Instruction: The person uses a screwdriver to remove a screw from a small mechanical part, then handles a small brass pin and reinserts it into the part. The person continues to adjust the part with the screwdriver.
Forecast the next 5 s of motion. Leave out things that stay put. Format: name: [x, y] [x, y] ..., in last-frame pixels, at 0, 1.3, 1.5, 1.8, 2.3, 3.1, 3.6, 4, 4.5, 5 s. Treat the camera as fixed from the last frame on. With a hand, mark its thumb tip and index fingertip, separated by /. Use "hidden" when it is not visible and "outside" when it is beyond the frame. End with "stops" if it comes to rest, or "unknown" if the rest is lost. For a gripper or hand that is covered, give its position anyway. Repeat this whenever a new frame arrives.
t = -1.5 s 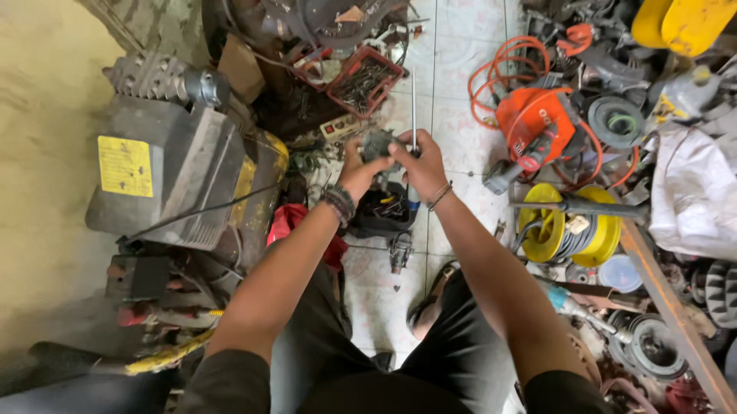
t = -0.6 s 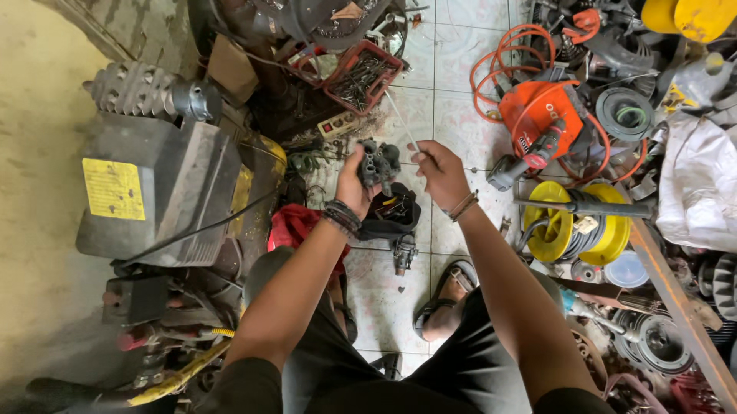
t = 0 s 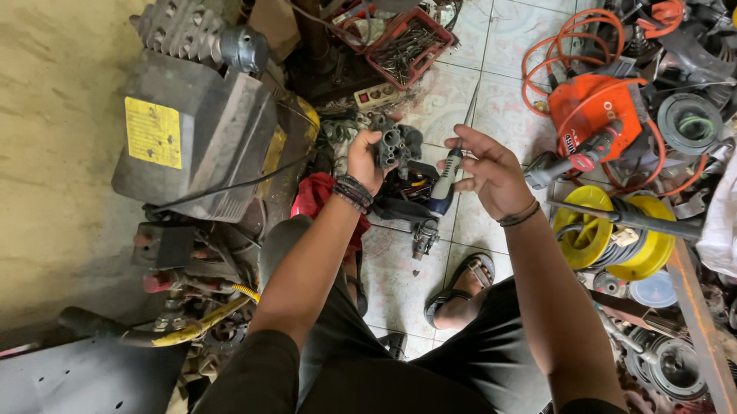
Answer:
long screwdriver with blue and grey handle: [458, 146] [444, 192] [447, 191] [450, 188] [452, 189] [456, 181] [455, 154] [452, 157] [454, 161] [451, 165]
small grey mechanical part with round ports: [396, 145] [373, 137] [379, 140] [376, 140] [377, 141] [375, 142] [373, 139] [369, 140] stops
left hand: [383, 127]/[394, 116] [370, 118]/[373, 108] [369, 123]/[371, 116] [362, 124]/[365, 121] [369, 125]/[371, 118] [365, 127]/[364, 125] [361, 125]/[358, 121] [358, 122]/[347, 124] [359, 122]/[361, 119] [358, 121]/[357, 127]
right hand: [466, 166]/[456, 130] [460, 204]/[434, 182] [462, 202]/[439, 180] [469, 200]/[447, 169] [470, 197]/[450, 170] [485, 191]/[470, 173] [484, 167]/[484, 155] [484, 168]/[483, 160] [489, 159]/[483, 162] [477, 159]/[478, 165]

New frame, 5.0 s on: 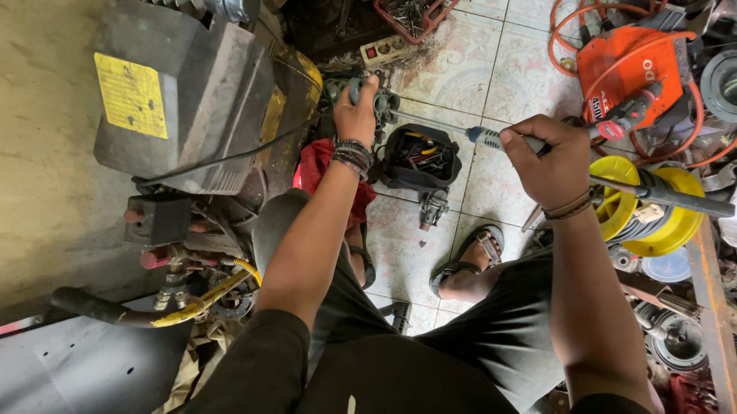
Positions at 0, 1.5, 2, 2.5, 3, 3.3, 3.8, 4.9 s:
long screwdriver with blue and grey handle: [473, 133] [467, 119] [466, 123] [464, 121] [470, 123] stops
right hand: [504, 126]/[505, 134] [508, 122]/[528, 110] [499, 130]/[516, 120] [508, 123]/[524, 108] [519, 121]/[526, 110] [519, 124]/[535, 107] [521, 122]/[541, 108] [523, 119]/[537, 101]

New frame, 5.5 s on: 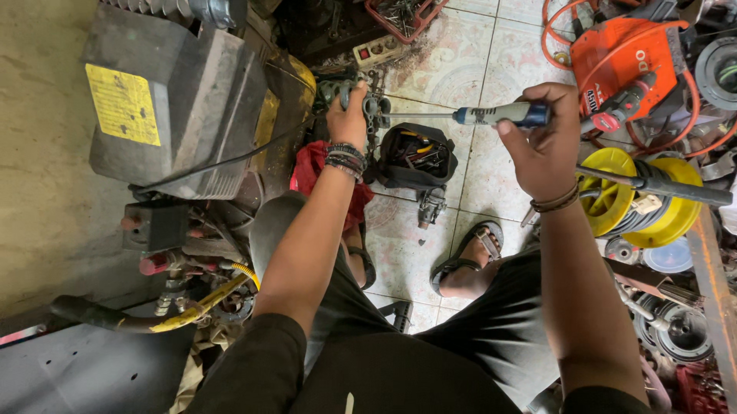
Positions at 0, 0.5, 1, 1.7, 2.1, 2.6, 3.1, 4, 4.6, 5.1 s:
long screwdriver with blue and grey handle: [463, 115] [466, 115] [463, 116] [463, 117] [461, 119] [463, 120] [465, 121] [476, 115] [467, 120] [457, 130]
small grey mechanical part with round ports: [368, 107] [370, 108] [369, 108] [372, 110] [371, 110] [373, 112] [374, 112] [374, 112] [379, 114] [380, 118]
left hand: [360, 83]/[363, 100] [356, 85]/[361, 98] [363, 84]/[364, 99] [355, 89]/[357, 101] [358, 87]/[358, 97] [359, 86]/[363, 99] [360, 87]/[363, 103] [356, 83]/[373, 93] [364, 85]/[379, 94] [365, 86]/[373, 95]
right hand: [505, 118]/[532, 95] [511, 116]/[529, 98] [510, 117]/[531, 96] [509, 116]/[534, 96] [509, 115]/[533, 97] [505, 121]/[529, 102] [503, 123]/[532, 101] [532, 115]/[553, 102] [513, 121]/[538, 107] [489, 139]/[518, 119]

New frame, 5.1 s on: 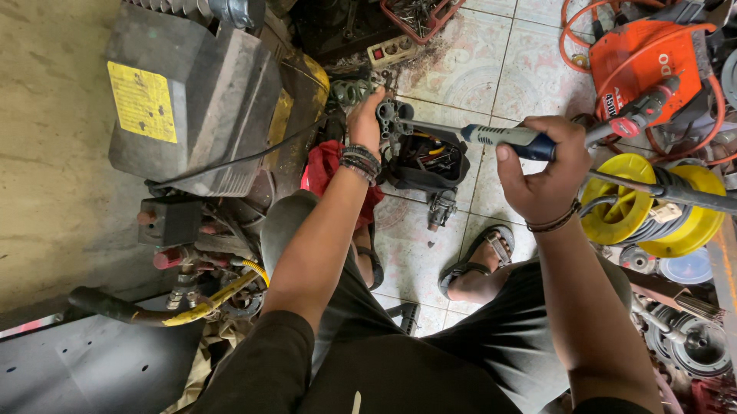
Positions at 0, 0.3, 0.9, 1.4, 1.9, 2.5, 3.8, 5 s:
long screwdriver with blue and grey handle: [472, 133] [471, 134] [472, 127] [473, 123] [467, 124] [468, 124] [472, 118] [468, 123]
left hand: [378, 86]/[386, 96] [378, 88]/[386, 95] [381, 90]/[386, 101] [379, 93]/[383, 106] stops
right hand: [505, 143]/[536, 123] [505, 141]/[531, 117] [503, 143]/[555, 104] [518, 134]/[562, 92] [503, 131]/[543, 90] [510, 129]/[549, 92] [524, 128]/[564, 85] [512, 132]/[546, 96]

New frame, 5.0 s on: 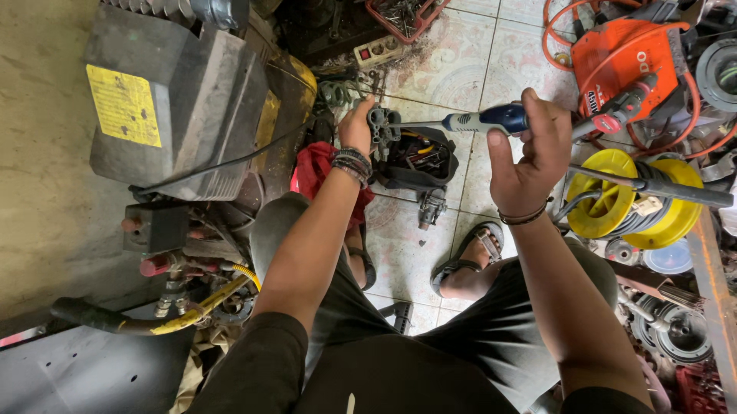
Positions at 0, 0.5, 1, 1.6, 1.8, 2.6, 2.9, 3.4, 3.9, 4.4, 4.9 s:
right hand: [498, 131]/[531, 94] [502, 129]/[531, 93] [501, 132]/[532, 92] [508, 130]/[544, 85] [499, 130]/[535, 89] [505, 133]/[528, 90] [505, 129]/[535, 87] [500, 131]/[532, 89] [501, 128]/[535, 87] [497, 126]/[533, 100] [489, 130]/[532, 96]

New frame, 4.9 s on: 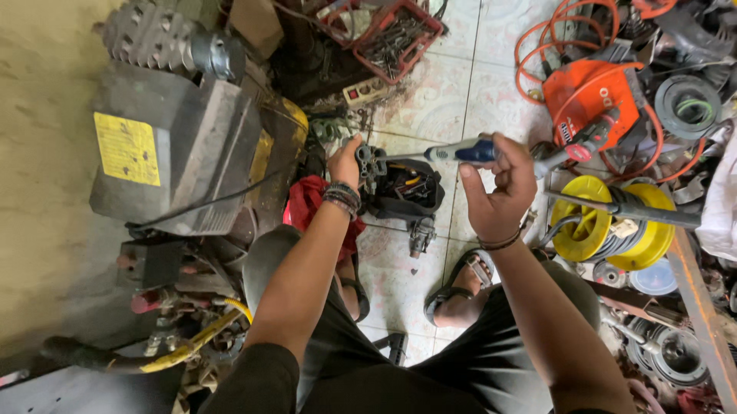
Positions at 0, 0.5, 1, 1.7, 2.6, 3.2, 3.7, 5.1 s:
long screwdriver with blue and grey handle: [434, 154] [436, 154] [438, 157] [440, 160] [448, 156] [442, 160] [438, 160] [451, 162]
right hand: [463, 164]/[498, 133] [473, 160]/[501, 125] [466, 161]/[493, 126] [465, 156]/[488, 127] [485, 155]/[496, 137] [482, 156]/[494, 140] [465, 158]/[488, 136] [476, 147]/[502, 147]

